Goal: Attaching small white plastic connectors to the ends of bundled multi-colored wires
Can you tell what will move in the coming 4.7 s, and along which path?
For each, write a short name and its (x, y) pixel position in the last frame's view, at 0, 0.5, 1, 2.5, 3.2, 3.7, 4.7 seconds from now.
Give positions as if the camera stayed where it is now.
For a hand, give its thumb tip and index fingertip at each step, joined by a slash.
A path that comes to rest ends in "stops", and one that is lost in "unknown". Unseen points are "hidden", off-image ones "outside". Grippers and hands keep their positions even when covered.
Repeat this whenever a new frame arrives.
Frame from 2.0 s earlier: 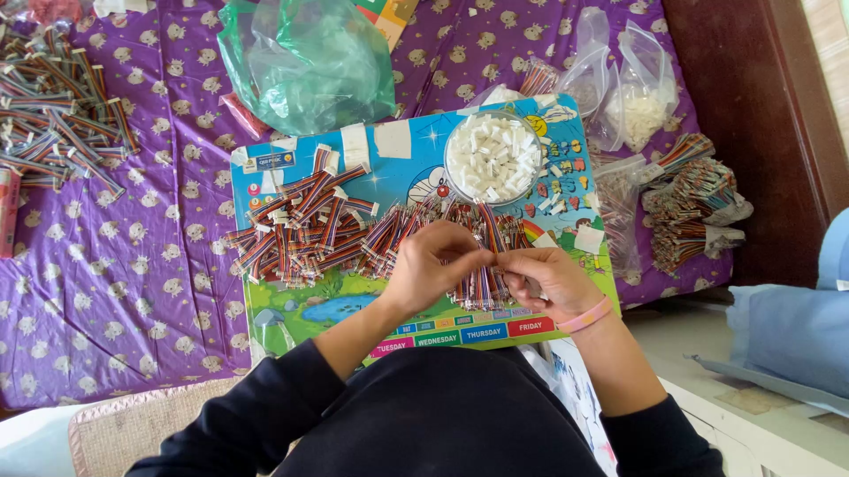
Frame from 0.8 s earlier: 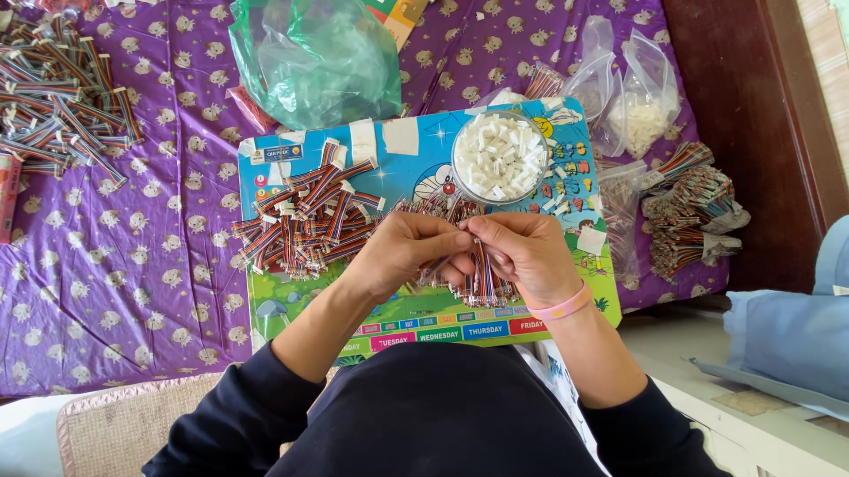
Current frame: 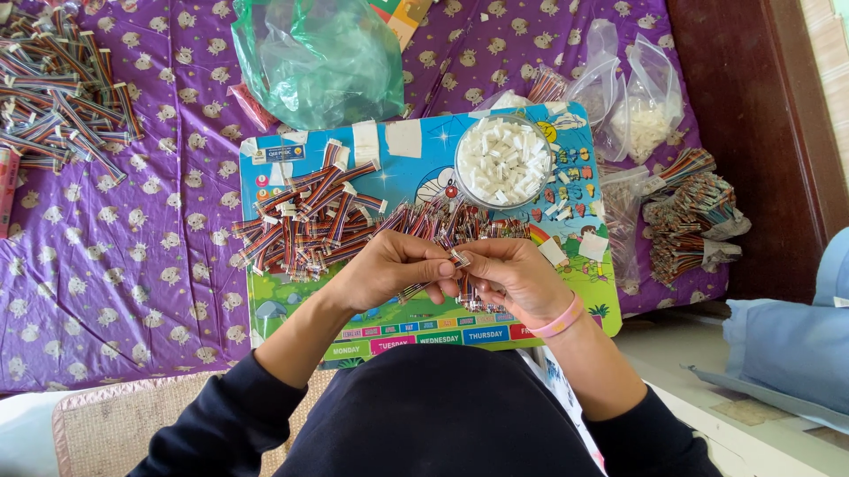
multi-colored ribbon wire: (427, 280) (418, 275) (415, 274) (439, 247) (440, 249) (438, 245) hidden
handful of white plastic connectors: (497, 286) (517, 282) (509, 281) (499, 248) (493, 252) (484, 249) hidden
small white plastic connector: (463, 257) (473, 254) (469, 259) (463, 238) (456, 247) (451, 243) hidden
left hand: (453, 272)/(460, 277) (452, 274)/(456, 275) (456, 274)/(457, 277) (447, 245)/(451, 266) (436, 248)/(445, 264) (436, 246)/(437, 274) (487, 281)/(464, 284)
right hand: (463, 263)/(450, 257) (481, 260)/(470, 255) (482, 264)/(471, 250) (465, 247)/(462, 238) (458, 253)/(455, 247) (455, 250)/(450, 245) (476, 271)/(475, 295)

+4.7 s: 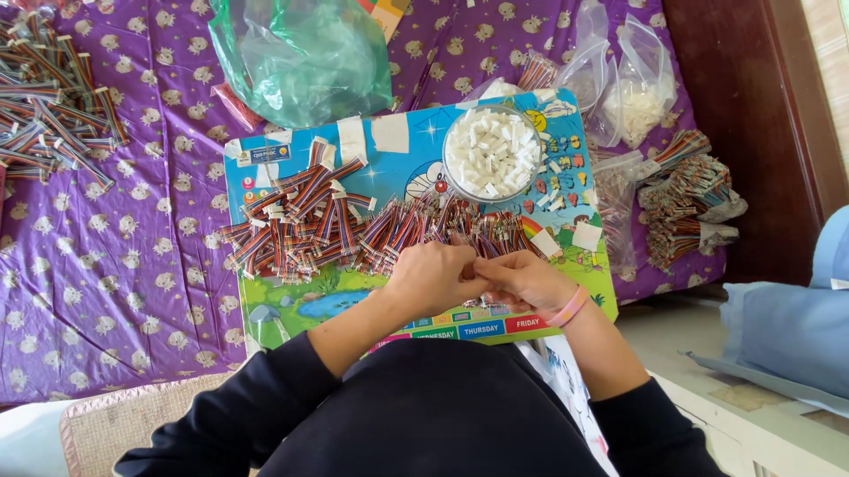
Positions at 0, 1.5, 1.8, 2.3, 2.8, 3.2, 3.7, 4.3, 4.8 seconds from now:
multi-colored ribbon wire: (471, 269) (436, 266) (424, 232) (428, 272) (413, 269) (403, 268) (402, 267) (410, 268) (438, 255)
handful of white plastic connectors: hidden (491, 245) (496, 246) (484, 263) (496, 275) (503, 274) (507, 277) (498, 274) (489, 250)
left hand: (483, 277)/(460, 281) (463, 238)/(469, 252) (435, 223)/(446, 223) (454, 262)/(464, 264) (443, 259)/(450, 265) (436, 265)/(441, 266) (437, 265)/(441, 267) (437, 270)/(443, 272) (436, 261)/(443, 270)
right hand: (472, 267)/(471, 291) (462, 210)/(456, 218) (483, 220)/(464, 211) (460, 224)/(457, 229) (464, 253)/(451, 244) (470, 253)/(454, 240) (469, 253)/(456, 238) (465, 258)/(452, 246) (459, 256)/(452, 247)

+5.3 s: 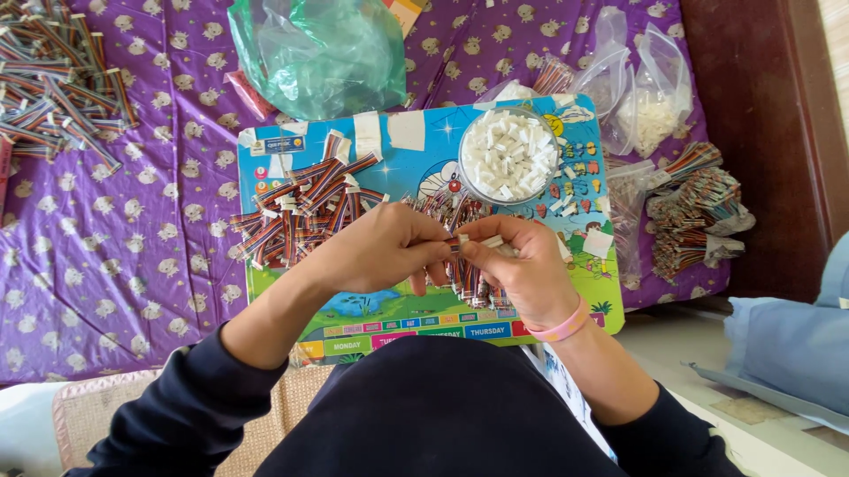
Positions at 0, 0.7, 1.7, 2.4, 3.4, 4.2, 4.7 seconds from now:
multi-colored ribbon wire: (448, 244) (402, 207) hidden hidden hidden hidden hidden
multi-colored ribbon wire: hidden hidden (476, 216) (455, 234) (436, 265) (429, 267) (415, 265)
handful of white plastic connectors: (499, 244) hidden hidden (537, 255) (515, 263) (513, 267) (511, 271)
left hand: (446, 250)/(459, 269) (404, 211)/(408, 216) (487, 232)/(497, 239) (471, 212)/(481, 223) (464, 253)/(470, 259) (464, 260)/(473, 265) (453, 266)/(456, 268)
right hand: (466, 248)/(459, 237) (505, 211)/(499, 228) (486, 252)/(483, 251) (503, 211)/(484, 227) (482, 226)/(467, 217) (471, 251)/(455, 247) (483, 255)/(471, 239)

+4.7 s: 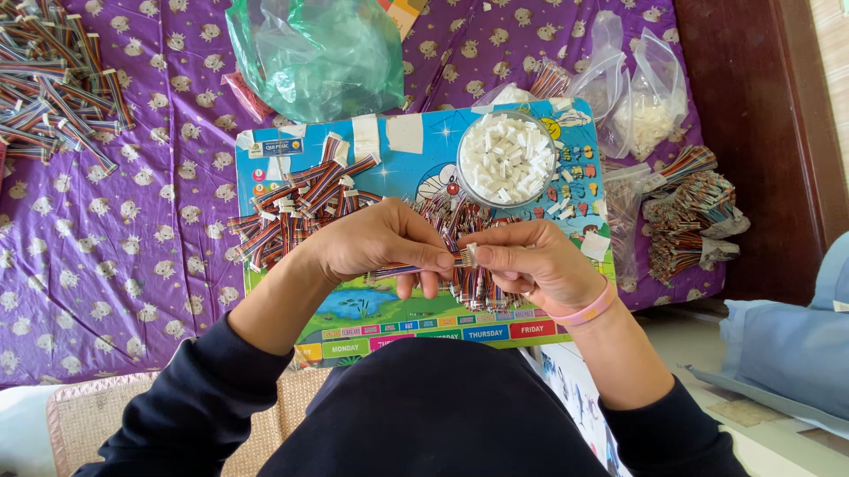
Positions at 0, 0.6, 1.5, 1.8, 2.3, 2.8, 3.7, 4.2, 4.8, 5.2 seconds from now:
multi-colored ribbon wire: (415, 269) (414, 271) (413, 277) (415, 276) (451, 260) (447, 251) (336, 206) hidden hidden hidden
multi-colored ribbon wire: hidden hidden hidden hidden hidden hidden hidden (490, 276) (484, 242) (472, 238)
handful of white plastic connectors: (511, 274) (521, 251) (512, 255) (511, 254) (505, 262) (504, 254) hidden hidden hidden hidden
left hand: (453, 270)/(456, 272) (454, 270)/(456, 275) (450, 278)/(455, 280) (451, 276)/(456, 279) (447, 268)/(452, 280) (444, 258)/(454, 277) (355, 213)/(349, 191) (458, 278)/(452, 279) (491, 254)/(489, 270) (482, 221)/(495, 240)
right hand: (482, 258)/(470, 243) (482, 261)/(468, 246) (473, 268)/(465, 255) (475, 267)/(466, 257) (467, 266)/(459, 260) (465, 255)/(457, 248) (513, 281)/(521, 297) (484, 296)/(504, 299) (490, 271)/(482, 274) (473, 273)/(468, 275)

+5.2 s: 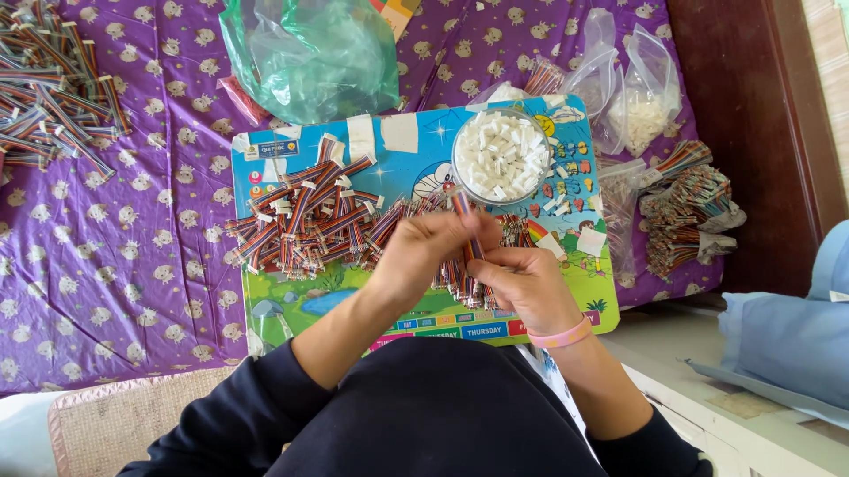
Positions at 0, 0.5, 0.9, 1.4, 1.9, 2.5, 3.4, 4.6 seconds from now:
multi-colored ribbon wire: (470, 233) (467, 269) (458, 253) (437, 276) (426, 274) (424, 271) (456, 257) (362, 207)
handful of white plastic connectors: hidden hidden hidden (510, 274) (529, 274) (532, 275) (508, 261) hidden
small white plastic connector: hidden hidden hidden (474, 226) (481, 247) (481, 251) (468, 255) (381, 200)
left hand: (480, 216)/(493, 234) (498, 247)/(507, 269) (475, 238)/(484, 248) (464, 263)/(472, 265) (465, 266)/(471, 270) (462, 265)/(465, 270) (454, 262)/(459, 278) (371, 210)/(374, 219)
right hand: (472, 269)/(466, 271) (507, 220)/(487, 224) (500, 202)/(472, 208) (482, 234)/(471, 227) (493, 251)/(479, 243) (494, 255)/(480, 242) (470, 262)/(467, 255) (516, 251)/(515, 267)

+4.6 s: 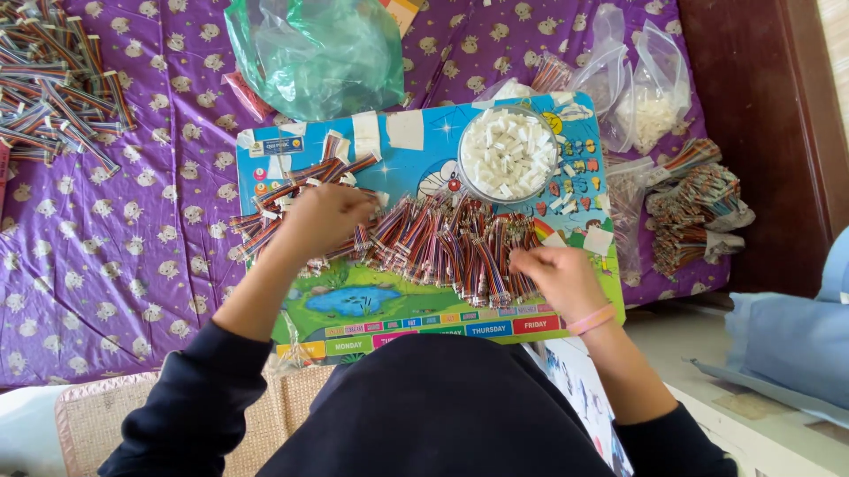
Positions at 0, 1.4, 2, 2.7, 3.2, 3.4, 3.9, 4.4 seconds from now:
multi-colored ribbon wire: hidden (467, 227) (460, 277) (431, 270) (436, 279) (442, 286) (433, 265) (413, 251)
handful of white plastic connectors: hidden hidden hidden (498, 253) (495, 254) (493, 257) (502, 276) (513, 260)
small white plastic connector: hidden hidden hidden hidden hidden (483, 230) (468, 244) (465, 237)
left hand: (371, 209)/(374, 218) (482, 235)/(493, 243) (485, 264)/(487, 279) (461, 248)/(471, 256) (461, 262)/(468, 268) (471, 268)/(478, 274) (460, 256)/(468, 261) (452, 247)/(455, 252)
right hand: (517, 251)/(516, 266) (466, 265)/(466, 274) (474, 220)/(456, 232) (488, 228)/(470, 211) (496, 233)/(478, 218) (486, 233)/(471, 217) (469, 247)/(454, 239) (476, 240)/(463, 228)

